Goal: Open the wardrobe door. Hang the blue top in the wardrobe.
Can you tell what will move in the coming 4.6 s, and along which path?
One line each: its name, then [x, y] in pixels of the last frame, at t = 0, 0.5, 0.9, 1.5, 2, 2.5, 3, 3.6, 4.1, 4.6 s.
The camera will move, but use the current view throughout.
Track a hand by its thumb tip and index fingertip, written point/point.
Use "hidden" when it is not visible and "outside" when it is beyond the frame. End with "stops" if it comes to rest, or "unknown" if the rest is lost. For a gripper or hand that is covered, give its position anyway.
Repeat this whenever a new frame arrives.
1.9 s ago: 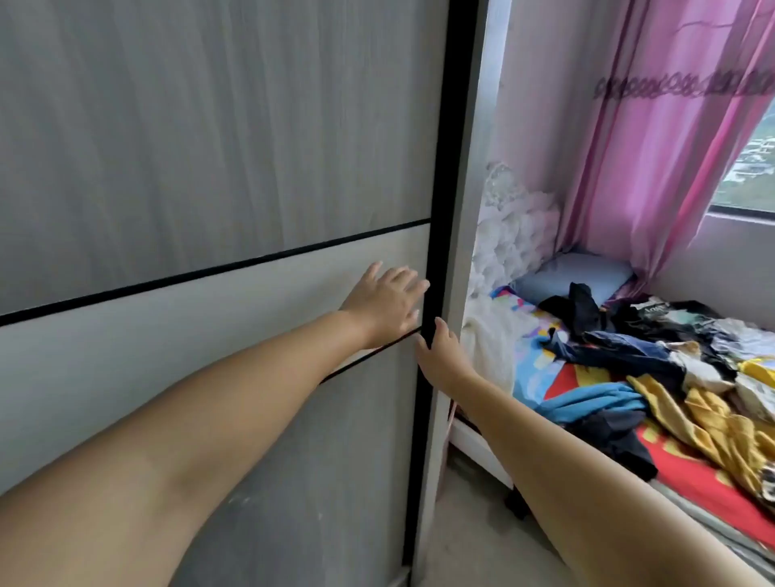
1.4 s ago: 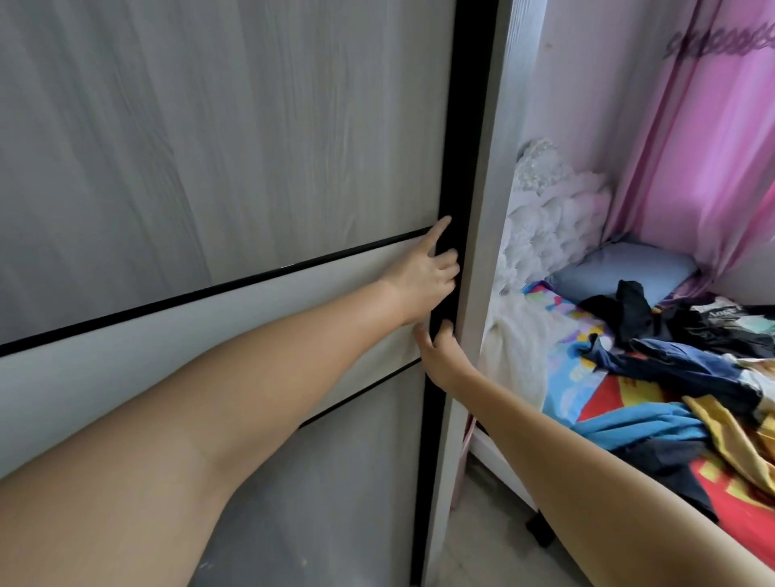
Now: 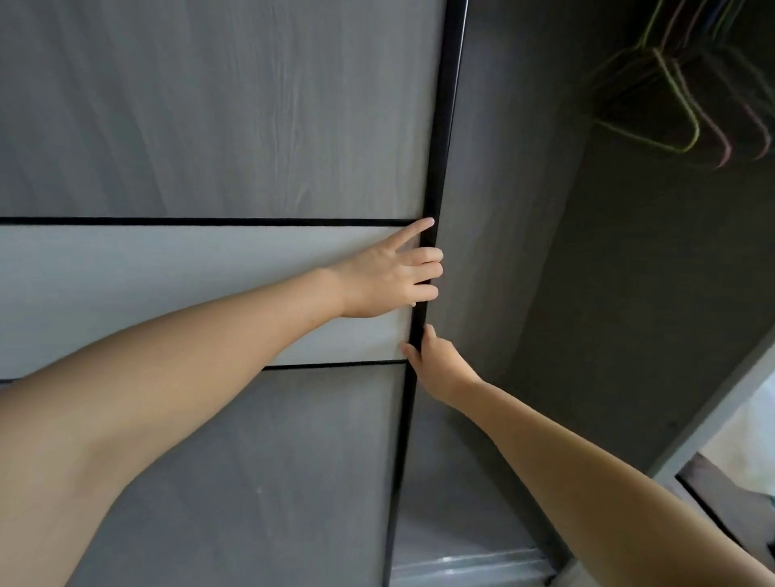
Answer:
grey sliding wardrobe door: [206, 278] [39, 294] outside [21, 293] hidden hidden hidden hidden hidden hidden
left hand: [405, 282]/[407, 282] [300, 305]/[296, 287] [249, 302]/[245, 289] [310, 310]/[299, 308] [668, 378]/[671, 369] outside unknown
right hand: [405, 341]/[418, 348] [301, 351]/[320, 337] [251, 354]/[278, 315] [324, 344]/[334, 327] [722, 433]/[734, 429] outside unknown

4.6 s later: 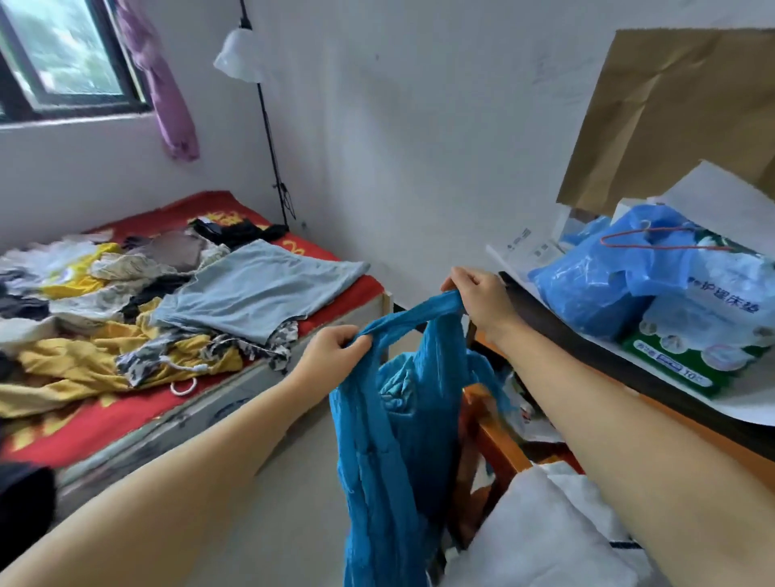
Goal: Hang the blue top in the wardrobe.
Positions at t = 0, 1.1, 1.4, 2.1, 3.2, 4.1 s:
blue sleeveless top: [400, 436] outside outside hidden hidden hidden
left hand: [366, 337]/[359, 358] outside unknown

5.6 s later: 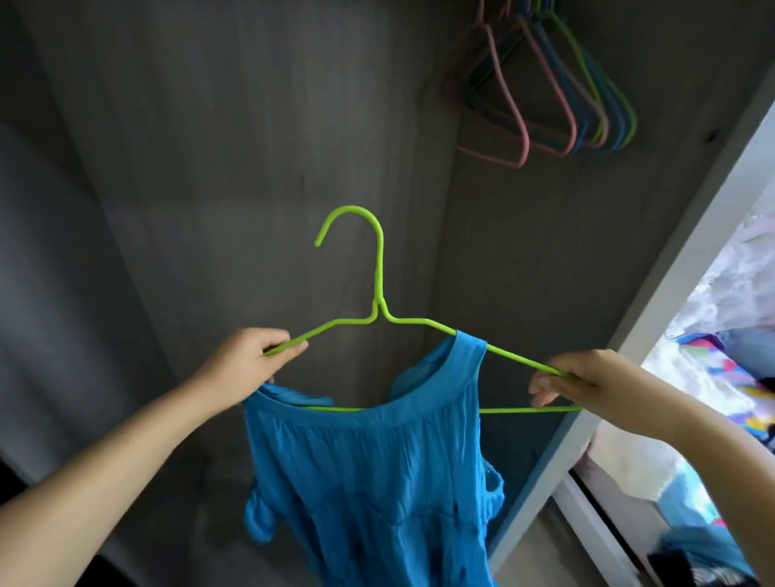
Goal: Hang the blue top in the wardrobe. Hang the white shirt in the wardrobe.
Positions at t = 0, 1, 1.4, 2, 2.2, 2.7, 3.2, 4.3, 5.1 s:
blue sleeveless top: [375, 478] [333, 511] [185, 338] [5, 222] [27, 246] [42, 252] [42, 252] hidden hidden
lime green hanger: [381, 333] [298, 311] [24, 55] outside outside outside hidden hidden hidden
left hand: [303, 342]/[272, 364] [237, 301]/[228, 318] [157, 227]/[140, 216] [17, 169]/[45, 174] [24, 194]/[42, 195] [173, 137]/[142, 95] [555, 395]/[566, 365] unknown
right hand: [532, 382]/[529, 394] [422, 374]/[413, 393] [220, 168]/[222, 210] outside [1, 34]/outside [266, 112]/[258, 98] [578, 386]/[568, 371] unknown

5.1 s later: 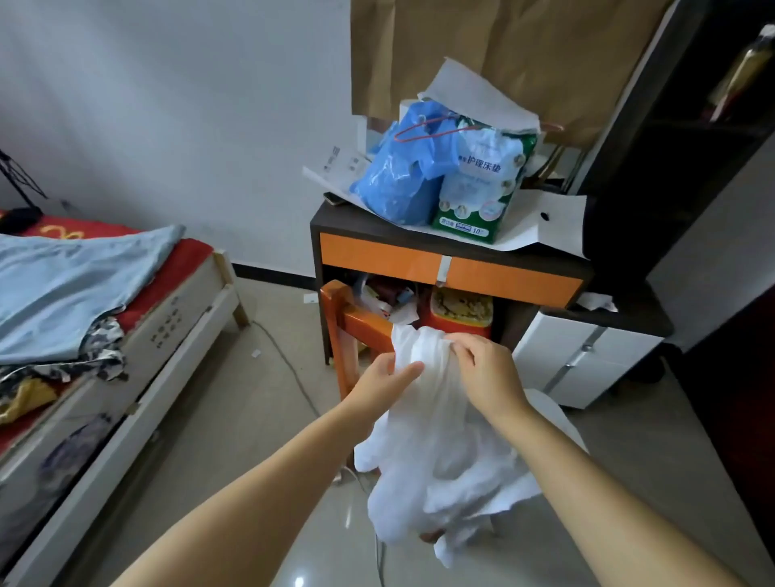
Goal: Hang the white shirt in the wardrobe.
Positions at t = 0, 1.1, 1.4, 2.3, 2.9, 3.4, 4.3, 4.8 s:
white collared shirt: [442, 442] outside hidden hidden hidden hidden hidden hidden
right hand: [459, 340]/[445, 331] outside unknown

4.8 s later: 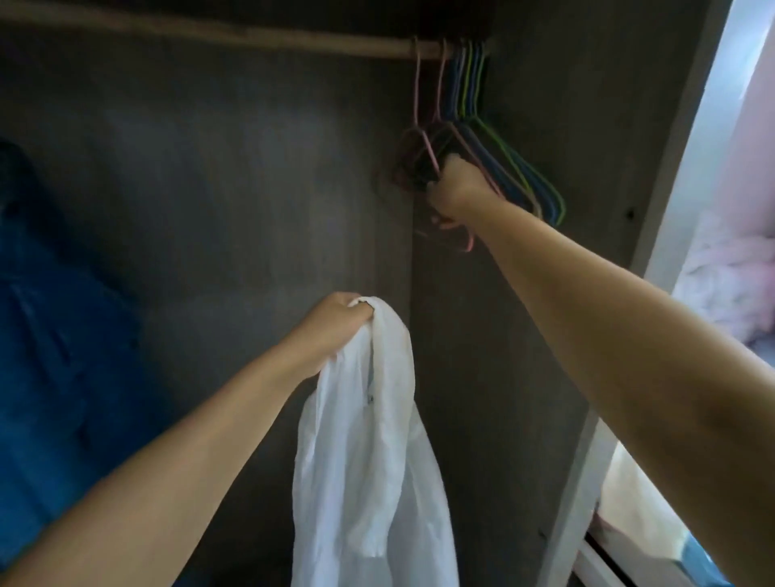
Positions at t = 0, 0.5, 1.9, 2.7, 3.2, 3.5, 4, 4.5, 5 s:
white collared shirt: [369, 454] [331, 464] [417, 565] outside [390, 556] [360, 558] [322, 574] [370, 522] [314, 364]
pink hanger: [430, 169] [439, 235] [561, 476] [434, 469] [372, 423] [380, 419] [398, 377] [345, 339] [221, 146]
left hand: [364, 309]/[375, 322] [347, 325]/[350, 333] [459, 413]/[412, 423] [353, 423]/[317, 437] [288, 388]/[246, 405] [287, 396]/[251, 418] [315, 371]/[289, 375] [265, 363]/[249, 390] [232, 281]/[226, 259]
right hand: [435, 184]/[440, 175] [457, 305]/[456, 300] [548, 455]/[461, 465] [493, 480]/[488, 486] [506, 445]/[527, 482] [504, 416]/[518, 446] [453, 426]/[461, 456] [451, 373]/[456, 384] [306, 212]/[297, 243]

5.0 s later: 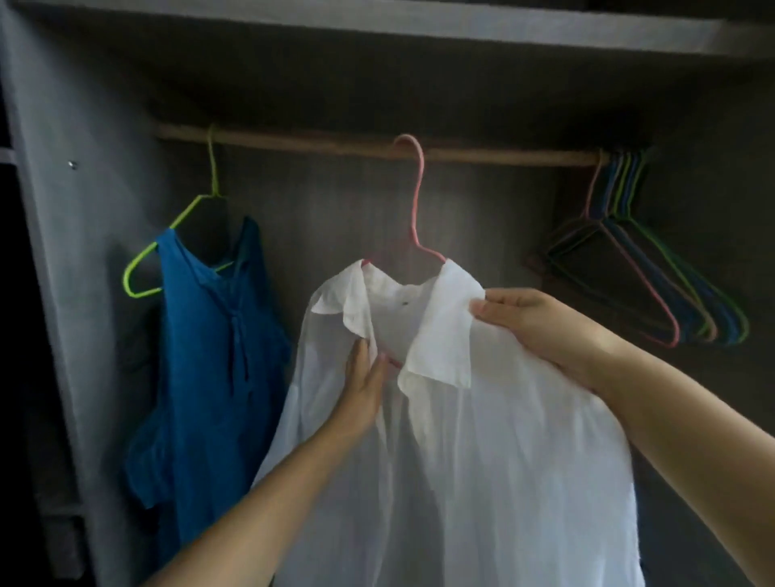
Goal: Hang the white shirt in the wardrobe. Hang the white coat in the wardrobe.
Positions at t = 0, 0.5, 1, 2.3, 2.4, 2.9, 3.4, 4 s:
white collared shirt: [448, 436] [328, 343] [288, 375] hidden hidden hidden hidden hidden
pink hanger: [415, 248] [307, 194] [294, 218] hidden hidden hidden hidden hidden
left hand: [386, 344]/[381, 324] [265, 303]/[280, 302] [270, 286]/[268, 258] unknown
right hand: [468, 303]/[455, 326] [320, 215]/[328, 228] [297, 262]/[286, 273] unknown

